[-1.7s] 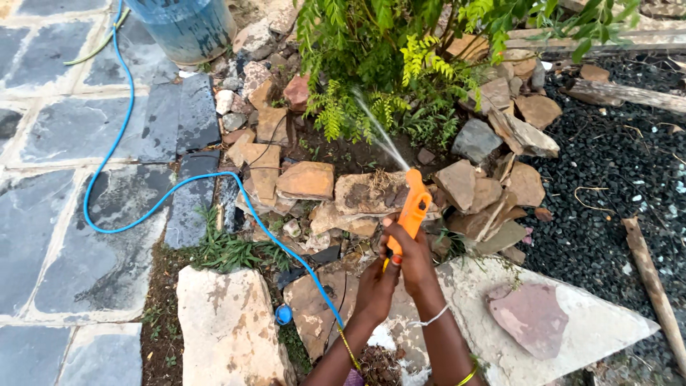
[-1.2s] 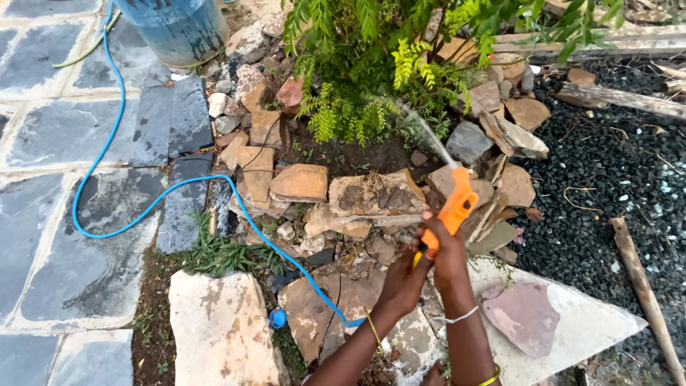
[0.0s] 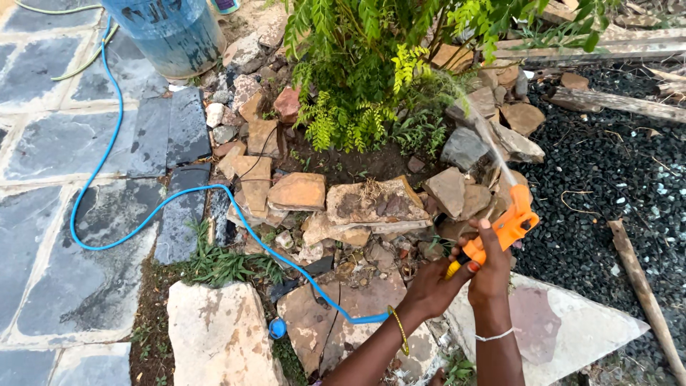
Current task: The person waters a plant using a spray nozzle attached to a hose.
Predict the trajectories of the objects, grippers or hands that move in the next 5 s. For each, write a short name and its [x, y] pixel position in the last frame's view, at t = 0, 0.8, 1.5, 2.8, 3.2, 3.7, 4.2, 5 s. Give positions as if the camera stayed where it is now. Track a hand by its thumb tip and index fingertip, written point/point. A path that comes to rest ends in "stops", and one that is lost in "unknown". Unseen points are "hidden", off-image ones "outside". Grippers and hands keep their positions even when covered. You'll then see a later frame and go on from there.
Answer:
orange spray nozzle: [508, 226] [442, 233] [562, 226] [605, 209] [677, 215] outside outside [666, 209]
blue hose: [191, 190] [182, 195] [165, 209] [176, 202] [180, 205] [225, 203] [308, 202] [276, 190]
left hand: [474, 265]/[465, 267] [429, 281]/[422, 297] [505, 308]/[469, 254] [524, 275]/[494, 234] [567, 291]/[526, 235] [671, 279]/[616, 218] outside [636, 261]/[600, 254]
right hand: [487, 226]/[474, 225] [428, 240]/[412, 242] [525, 270]/[497, 226] [553, 228]/[534, 205] [607, 241]/[585, 212] outside outside [629, 219]/[610, 206]

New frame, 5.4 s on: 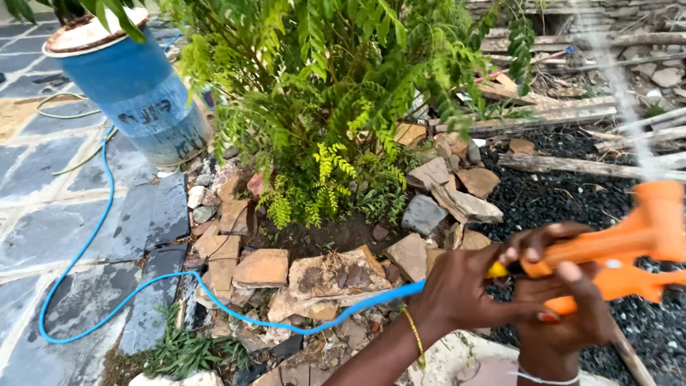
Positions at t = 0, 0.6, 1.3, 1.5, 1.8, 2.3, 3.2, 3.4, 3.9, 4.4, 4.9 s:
orange spray nozzle: [622, 247] [617, 231] [633, 265] [634, 276] [635, 302] [628, 265] [569, 231] [510, 212] [349, 257] [219, 320] [164, 337]
blue hose: [165, 276] [146, 283] [151, 282] [153, 279] [157, 278] [158, 273] [121, 280] [74, 290] [16, 312] outside outside
left hand: [543, 323]/[512, 261] [580, 321]/[511, 249] [574, 343]/[530, 278] [575, 347]/[535, 286] [593, 371]/[554, 305] [573, 341]/[532, 303] [518, 308]/[490, 255] [465, 301]/[434, 244] [289, 338]/[325, 287] [164, 378]/[214, 350] outside/[180, 343]
right hand: [564, 273]/[548, 244] [614, 260]/[596, 229] [609, 292]/[591, 260] [612, 304]/[598, 274] [648, 320]/[634, 298] [597, 281]/[578, 259] [544, 250]/[531, 225] [498, 237]/[491, 208] [293, 279]/[311, 250] [182, 335]/[206, 308] [109, 353]/[138, 323]

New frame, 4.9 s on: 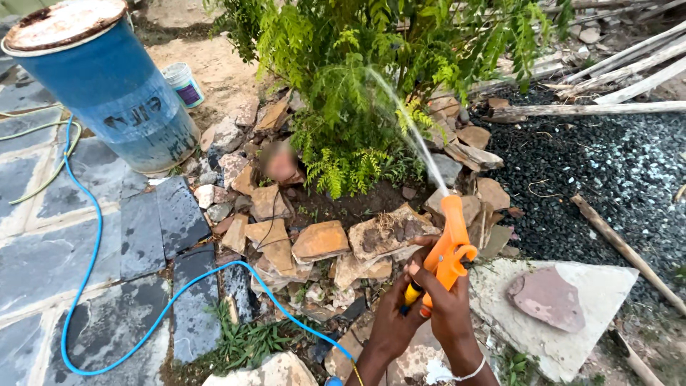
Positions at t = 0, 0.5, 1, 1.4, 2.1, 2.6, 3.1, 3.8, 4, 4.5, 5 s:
orange spray nozzle: [448, 250] [451, 243] [400, 244] [365, 250] [361, 249] [396, 264] [383, 262] [420, 239] [455, 243] [466, 206] [527, 241]
blue hose: [209, 273] [203, 261] [194, 243] [189, 235] [188, 237] [200, 247] [204, 253] [174, 234] [171, 236] [178, 240] [188, 248]
left hand: [432, 299]/[423, 268] [417, 305]/[417, 263] [382, 285]/[390, 272] [343, 290]/[355, 266] [345, 290]/[356, 263] [379, 305]/[389, 291] [373, 311]/[373, 296] [373, 291]/[388, 253] [405, 306]/[394, 257] [424, 281]/[418, 228] [465, 303]/[463, 246]
right hand: [414, 269]/[419, 244] [402, 264]/[414, 230] [368, 257]/[377, 239] [334, 265]/[345, 246] [329, 267]/[340, 243] [369, 279]/[375, 260] [359, 276]/[361, 262] [378, 258]/[395, 227] [382, 253]/[406, 218] [405, 232]/[426, 189] [475, 240]/[510, 207]

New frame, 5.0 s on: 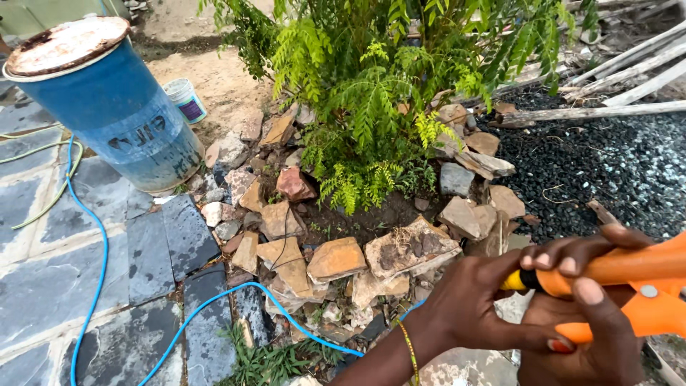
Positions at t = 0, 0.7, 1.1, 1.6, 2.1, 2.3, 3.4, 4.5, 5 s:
orange spray nozzle: [632, 274] [622, 266] [544, 234] [518, 258] [615, 273] [619, 270] [633, 255] [558, 224] [522, 245]
blue hose: [222, 295] [229, 290] [233, 288] [238, 287] [237, 288] [235, 292] [234, 291] [242, 284] [240, 283]
left hand: [556, 346]/[532, 274] [557, 343]/[528, 267] [524, 303]/[508, 271] [509, 315]/[496, 290] [554, 351]/[515, 273] [561, 351]/[526, 273] [570, 323]/[541, 266] [526, 291]/[512, 258] [502, 300]/[495, 277]
right hand: [576, 278]/[609, 237] [562, 286]/[581, 245] [505, 258]/[509, 216] [487, 276]/[487, 249] [554, 298]/[562, 253] [594, 317]/[560, 231] [592, 286]/[564, 253] [519, 252]/[506, 224] [513, 279]/[486, 239]

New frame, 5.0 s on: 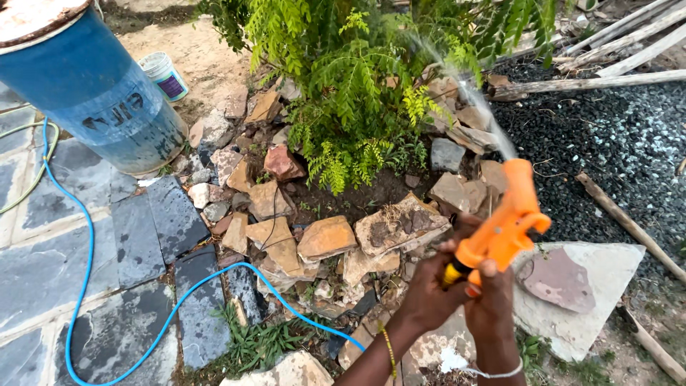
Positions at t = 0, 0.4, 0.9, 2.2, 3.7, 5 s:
orange spray nozzle: [504, 227] [530, 255] [539, 266] [486, 205] [500, 91] [420, 77]
blue hose: [213, 274] [213, 278] [210, 282] [185, 277] [172, 304] [148, 282]
left hand: [482, 284]/[478, 260] [500, 312]/[496, 278] [504, 320]/[505, 285] [455, 284]/[449, 242] [464, 198]/[459, 151] [385, 167]/[407, 157]
right hand: [492, 264]/[468, 222] [516, 289]/[494, 247] [523, 291]/[505, 256] [477, 267]/[442, 201] [477, 125]/[446, 97] [365, 81]/[378, 58]

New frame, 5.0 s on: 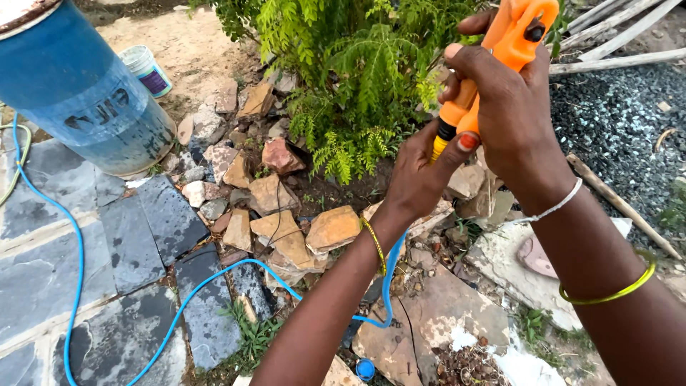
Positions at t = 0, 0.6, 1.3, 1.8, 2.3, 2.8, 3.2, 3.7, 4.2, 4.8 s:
orange spray nozzle: [508, 48] [506, 50] [597, 59] [667, 5] outside [587, 8] [620, 8] [684, 4] [647, 4] [563, 10]
blue hose: [221, 271] [259, 265] [333, 221] [397, 216] [425, 212] [429, 212] [428, 213] [426, 217] [426, 218] [434, 211]
left hand: [468, 141]/[470, 134] [475, 140]/[472, 127] [578, 130]/[538, 118] [633, 80]/[587, 55] [617, 68]/[573, 52] [578, 76]/[535, 65] [601, 71]/[561, 56] [650, 71]/[610, 55] [625, 74]/[584, 69] [569, 80]/[526, 66]
right hand: [457, 54]/[466, 31] [462, 61]/[473, 40] [558, 83]/[566, 45] [627, 39]/[627, 6] [608, 28]/outside [556, 48]/[560, 11] [580, 44]/[595, 2] [636, 47]/outside [608, 53]/outside [533, 62]/[537, 13]

